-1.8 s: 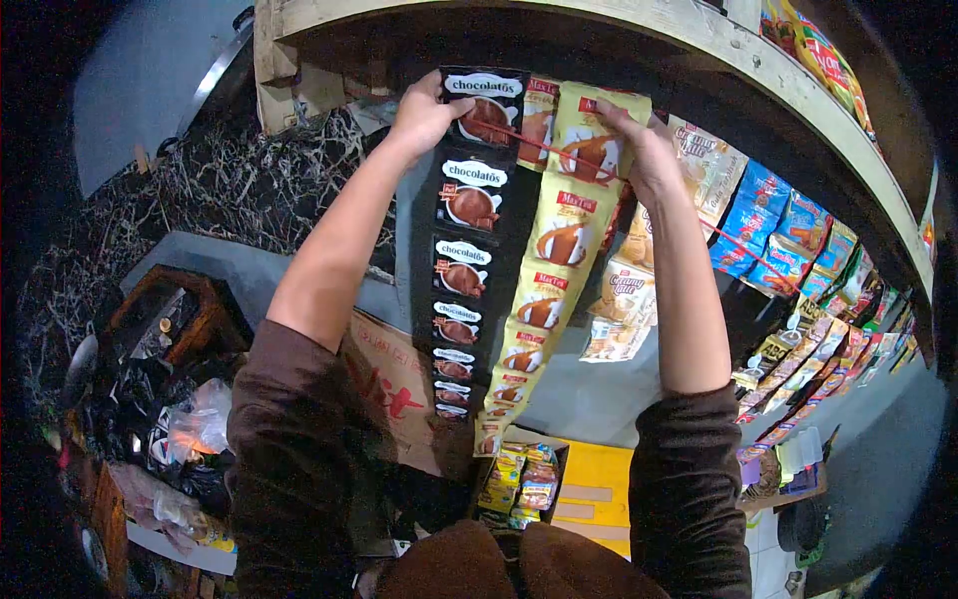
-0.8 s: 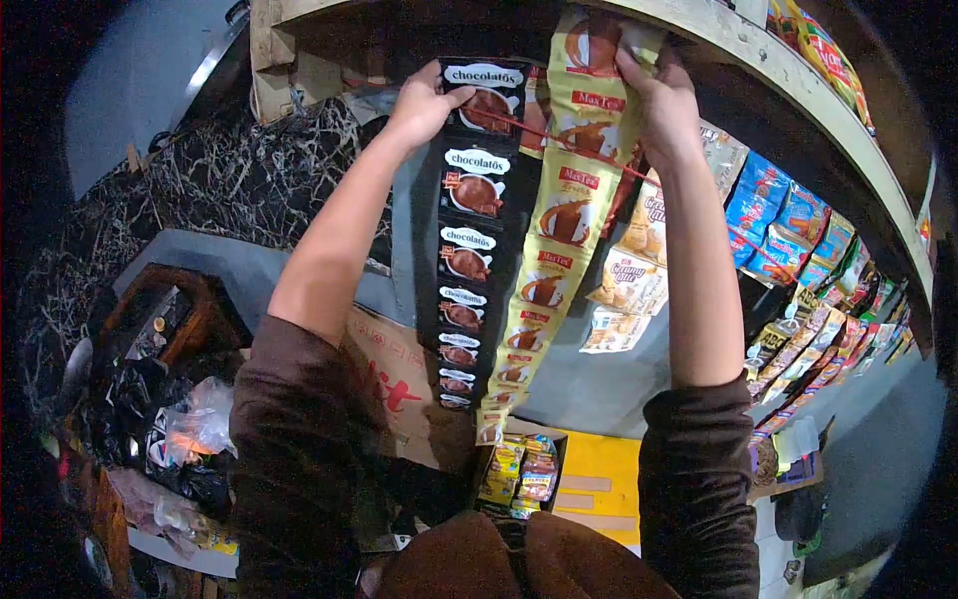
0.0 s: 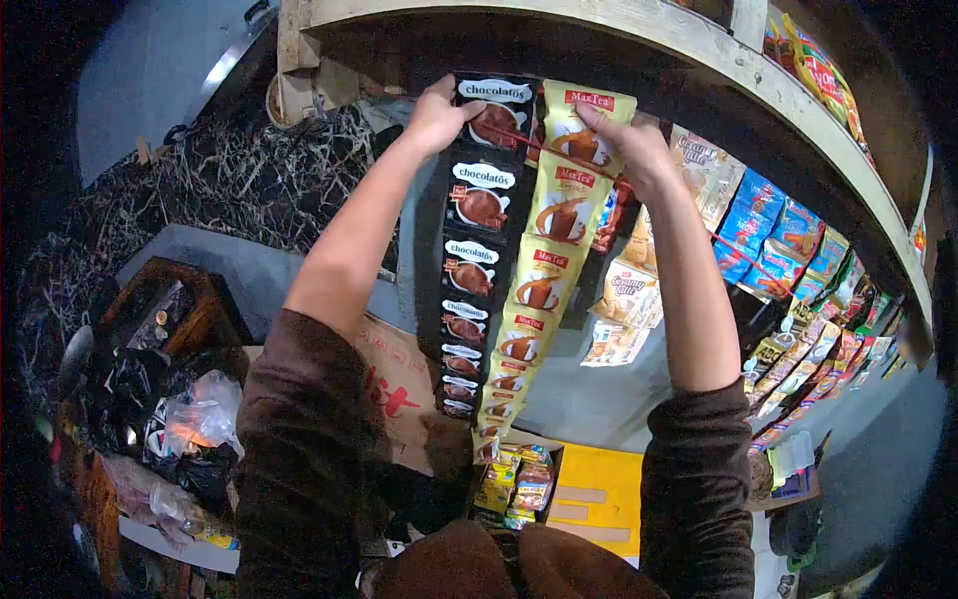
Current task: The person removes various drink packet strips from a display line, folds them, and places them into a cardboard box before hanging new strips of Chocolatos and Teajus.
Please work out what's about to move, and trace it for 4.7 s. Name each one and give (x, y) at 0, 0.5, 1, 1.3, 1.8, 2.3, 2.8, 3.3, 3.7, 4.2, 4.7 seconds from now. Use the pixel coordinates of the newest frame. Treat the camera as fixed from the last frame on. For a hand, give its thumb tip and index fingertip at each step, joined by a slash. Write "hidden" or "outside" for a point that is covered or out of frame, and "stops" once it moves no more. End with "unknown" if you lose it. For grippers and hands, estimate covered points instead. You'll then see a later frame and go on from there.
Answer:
black Chocolatos sachet strip: (472, 252) (470, 246) (467, 242) (464, 241) (456, 245) (486, 308) (480, 401) (490, 418) (498, 408) (487, 446) (507, 430)
long yellow MaxTea sachet strip: (548, 258) (539, 264) (542, 262) (522, 256) (505, 249) (518, 330) (521, 412) (518, 432) (573, 430) (618, 426) (659, 380)
left hand: (482, 102)/(474, 88) (473, 98)/(466, 81) (473, 99)/(467, 83) (476, 95)/(472, 77) (485, 95)/(453, 68) (498, 338)/(495, 332) (498, 400)/(506, 401) (504, 417)/(514, 418) (514, 443)/(501, 410) (478, 431)/(458, 425) (483, 394)/(479, 391)
right hand: (577, 110)/(587, 113) (584, 103)/(574, 103) (636, 86)/(652, 83) (575, 112)/(578, 98) (536, 107)/(535, 102) (546, 186)/(572, 158) (546, 418)/(545, 429) (539, 451)/(549, 445) (588, 432)/(592, 420) (652, 419)/(659, 412) (699, 352)/(712, 344)

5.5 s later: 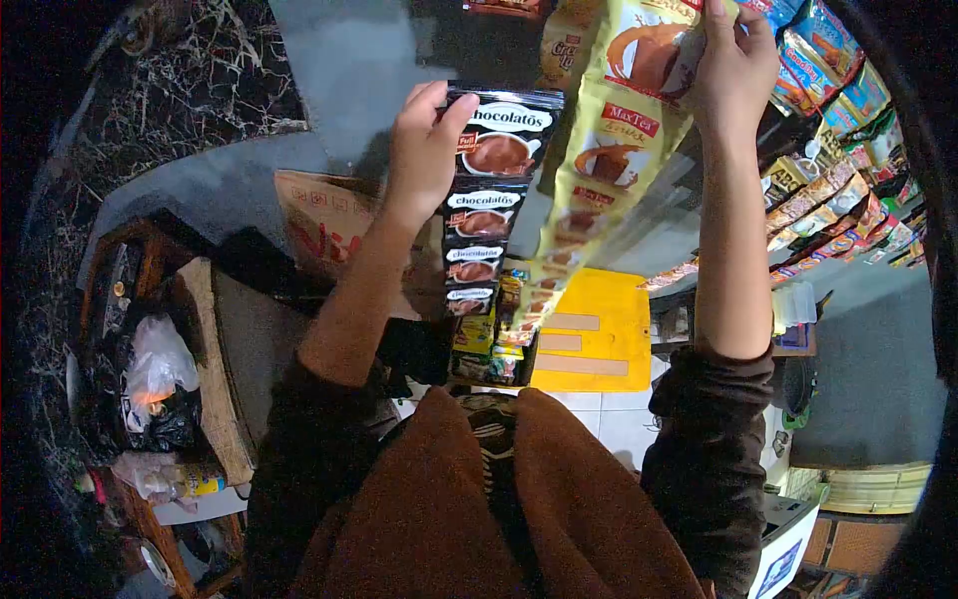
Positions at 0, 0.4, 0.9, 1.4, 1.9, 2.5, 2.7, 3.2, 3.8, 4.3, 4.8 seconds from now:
black Chocolatos sachet strip: (484, 210) (502, 223) (489, 317) stops
long yellow MaxTea sachet strip: (611, 157) (634, 176) (530, 296) (524, 314) stops
short yellow MaxTea sachet strip: outside outside outside outside outside outside outside hidden hidden (457, 297) (505, 249)
brown Frisian Flag sachet strip: (504, 6) (504, 6) (504, 6) (504, 6) (504, 6) outside outside hidden hidden (569, 333) (547, 252)
left hand: (468, 100)/(467, 98) (470, 213)/(465, 201) (475, 286)/(462, 283) (483, 363)/(487, 332) outside outside outside unknown
right hand: outside (705, 162)/(705, 154) (550, 263)/(555, 264) (507, 382)/(508, 362) (690, 62)/(689, 34) outside outside unknown

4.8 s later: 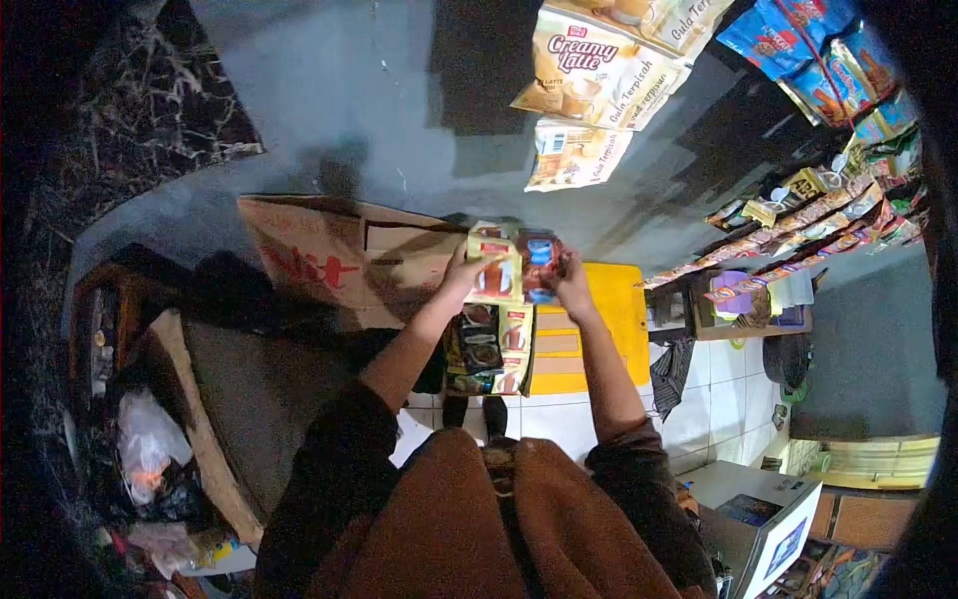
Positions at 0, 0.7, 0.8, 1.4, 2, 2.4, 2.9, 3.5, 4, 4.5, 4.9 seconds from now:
short yellow MaxTea sachet strip: (494, 267) (479, 341) (478, 339) (489, 343) stops
brown Frisian Flag sachet strip: (540, 267) (517, 330) (518, 332) (530, 326) stops
cream Creamy Latte sachet strip: (606, 60) (606, 60) (606, 60) (606, 60) outside outside hidden outside hidden hidden (502, 309)
blue Nescafe sachet strip: (778, 30) (778, 30) (778, 30) (778, 30) outside outside hidden (815, 76) (830, 109) (815, 194) (661, 299)
left hand: (492, 260)/(491, 246) (470, 361)/(469, 344) (467, 365)/(470, 356) (491, 13)/outside unknown
right hand: (543, 271)/(553, 248) (501, 385)/(508, 364) (505, 380)/(517, 366) (688, 158)/(684, 115) unknown

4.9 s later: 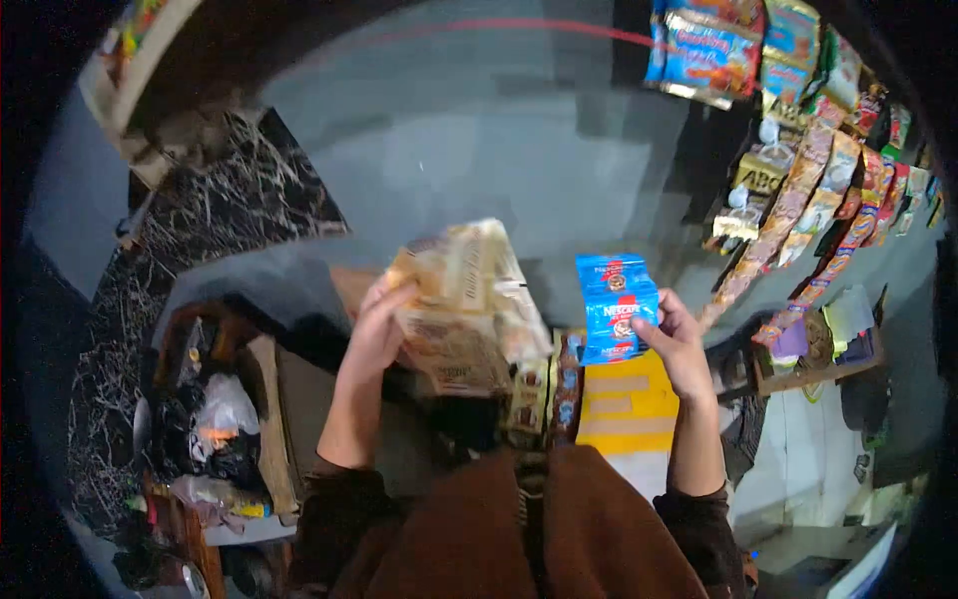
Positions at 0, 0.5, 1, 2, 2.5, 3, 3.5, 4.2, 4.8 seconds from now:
cream Creamy Latte sachet strip: (464, 307) (526, 379) (546, 337) (526, 381) stops
blue Nescafe sachet strip: (617, 308) (597, 366) (607, 332) (568, 397) stops
long brown Susu Jahe sachet strip: (778, 217) (778, 217) (778, 217) (778, 217) (778, 217) (778, 217) (778, 217) (778, 211) (799, 223)
left hand: (411, 285)/(429, 265) (503, 367)/(516, 368) (532, 292)/(543, 296) (512, 429)/(506, 425) (512, 395)/(501, 388) (502, 363)/(497, 358) (606, 272)/(594, 242) (789, 160)/(758, 120) (811, 128)/(804, 122)
right hand: (636, 318)/(638, 305) (606, 376)/(611, 374) (607, 337)/(605, 344) (566, 407)/(575, 410) (567, 400)/(582, 406) (574, 385)/(591, 375) (706, 302)/(707, 274) (813, 186)/(836, 162) (847, 152)/(845, 172)

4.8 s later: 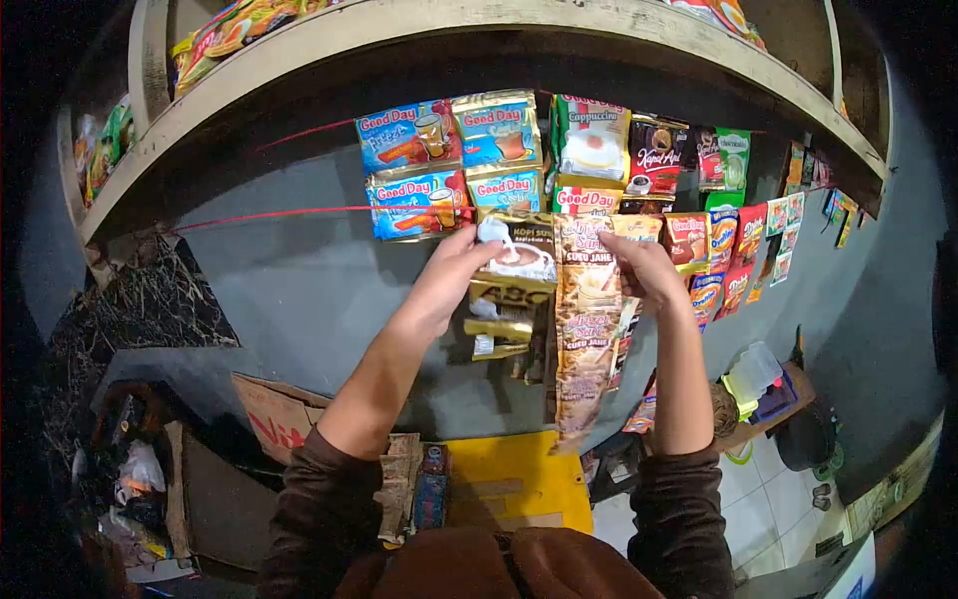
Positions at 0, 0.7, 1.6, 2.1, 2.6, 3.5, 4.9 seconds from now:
black and gold ABC coffee sachet strip: (512, 285) (440, 192) (232, 304) (303, 369) (355, 480) (381, 519) hidden
long brown Susu Jahe sachet strip: (585, 322) (580, 248) (708, 203) (651, 360) (449, 404) (378, 464) (430, 477)
left hand: (498, 240)/(508, 232) (371, 123)/(383, 102) (143, 277)/(144, 249) (225, 351)/(227, 317) (312, 449)/(312, 440) (347, 499)/(345, 502) (390, 490)/(380, 469)
right hand: (608, 234)/(612, 256) (622, 112)/(611, 105) unknown

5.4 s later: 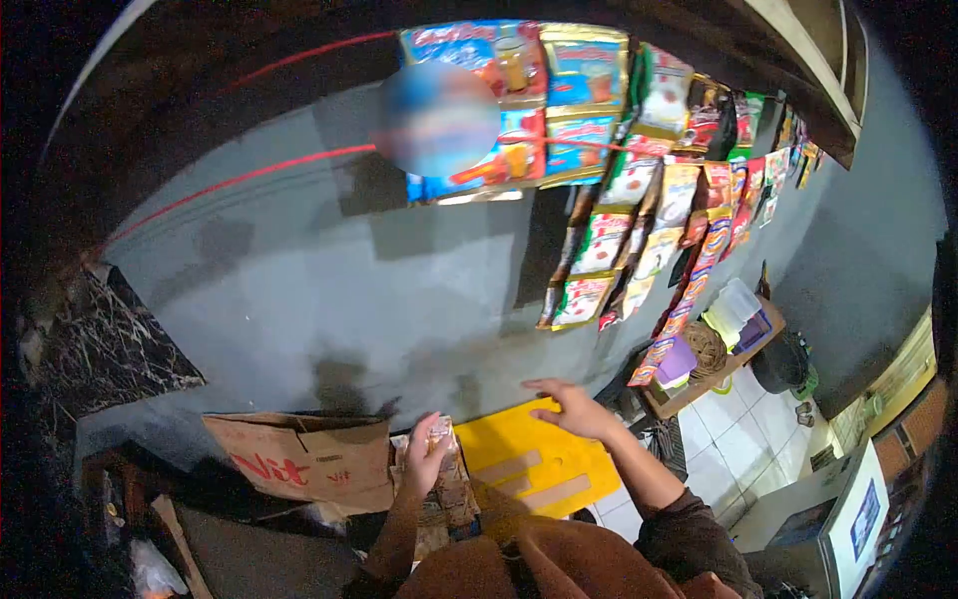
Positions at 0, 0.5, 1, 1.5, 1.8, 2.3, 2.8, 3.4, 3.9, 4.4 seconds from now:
White Koffie sachet strip: (659, 240) (659, 240) (661, 247) (692, 221) (741, 160) (809, 283) (636, 443) (488, 544) (410, 476) (420, 495)
red Good Day sachet strip: (709, 202) (709, 202) (715, 208) (714, 172) (730, 183) (745, 197) (804, 157) (598, 448) (456, 435) (444, 460)
left hand: (444, 437)/(436, 414) (669, 282)/(647, 236) (707, 207)/(686, 187) (730, 139)/(716, 122) (773, 86)/(763, 71) (906, 164)/(897, 126) (751, 450)/(692, 364) (484, 551)/(476, 548) (385, 456)/(377, 451) (425, 528)/(414, 516)
right hand: (536, 415)/(528, 384) (744, 230)/(743, 213) (747, 181)/(737, 194) (752, 146)/(743, 143) (770, 156)/(764, 150) (785, 200)/(774, 175) (828, 183)/(821, 159) (612, 444)/(599, 411) (456, 429)/(453, 422) (454, 488)/(457, 487)

